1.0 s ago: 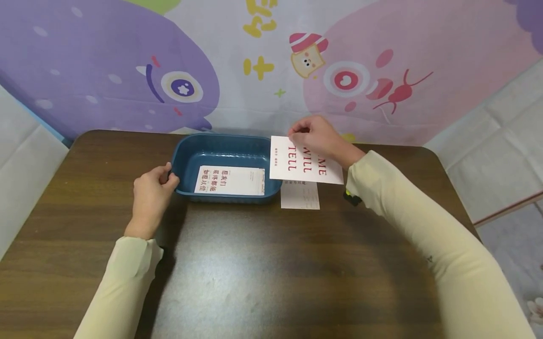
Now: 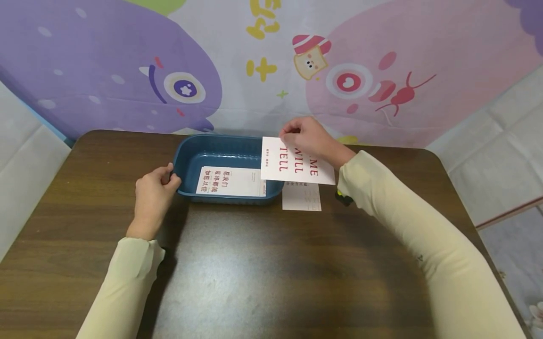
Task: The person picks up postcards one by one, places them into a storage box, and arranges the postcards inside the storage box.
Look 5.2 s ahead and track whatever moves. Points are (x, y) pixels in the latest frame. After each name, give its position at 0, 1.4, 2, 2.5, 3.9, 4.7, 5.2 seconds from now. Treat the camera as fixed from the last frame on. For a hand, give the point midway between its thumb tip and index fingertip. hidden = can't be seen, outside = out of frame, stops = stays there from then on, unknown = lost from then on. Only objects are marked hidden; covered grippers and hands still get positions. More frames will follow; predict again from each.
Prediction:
white postcard with red TIME WILL TELL lettering: (297, 161) (280, 161) (272, 160) (267, 160) (248, 161) (241, 161) (237, 161)
right hand: (278, 138) (262, 139) (254, 138) (249, 138) (229, 139) (223, 139) (219, 140)

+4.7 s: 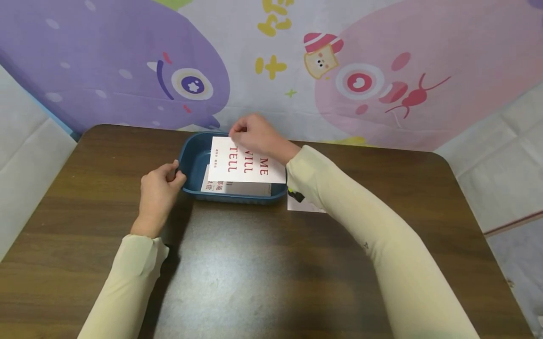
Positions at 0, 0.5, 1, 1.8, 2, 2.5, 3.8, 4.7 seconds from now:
white postcard with red TIME WILL TELL lettering: (247, 160) (243, 160) (237, 162) (237, 167) (237, 167) (237, 173) (239, 181) (238, 183)
right hand: (230, 137) (225, 138) (220, 140) (222, 144) (222, 145) (223, 149) (230, 168) (234, 171)

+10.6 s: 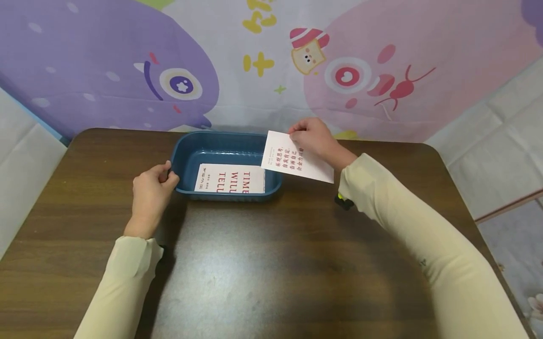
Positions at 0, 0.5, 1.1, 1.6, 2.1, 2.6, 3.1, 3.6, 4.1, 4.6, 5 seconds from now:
white postcard with four lines of red Chinese text: (299, 157) (290, 157) (277, 156) (267, 155) (256, 157) (245, 158) (238, 161) (231, 160) (227, 161) (227, 164) (226, 168)
right hand: (286, 136) (277, 137) (266, 136) (255, 135) (245, 137) (234, 138) (227, 140) (220, 140) (216, 142) (215, 144) (215, 148)

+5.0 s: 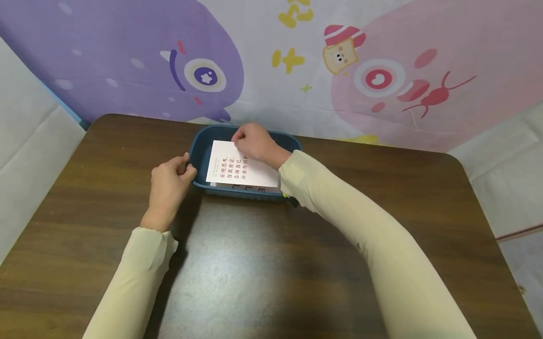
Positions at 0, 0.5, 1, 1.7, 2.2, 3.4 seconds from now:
white postcard with four lines of red Chinese text: (243, 164) (245, 167) (244, 169) (244, 172) (246, 175) (244, 177)
right hand: (234, 143) (235, 146) (235, 148) (235, 151) (238, 157) (240, 163)

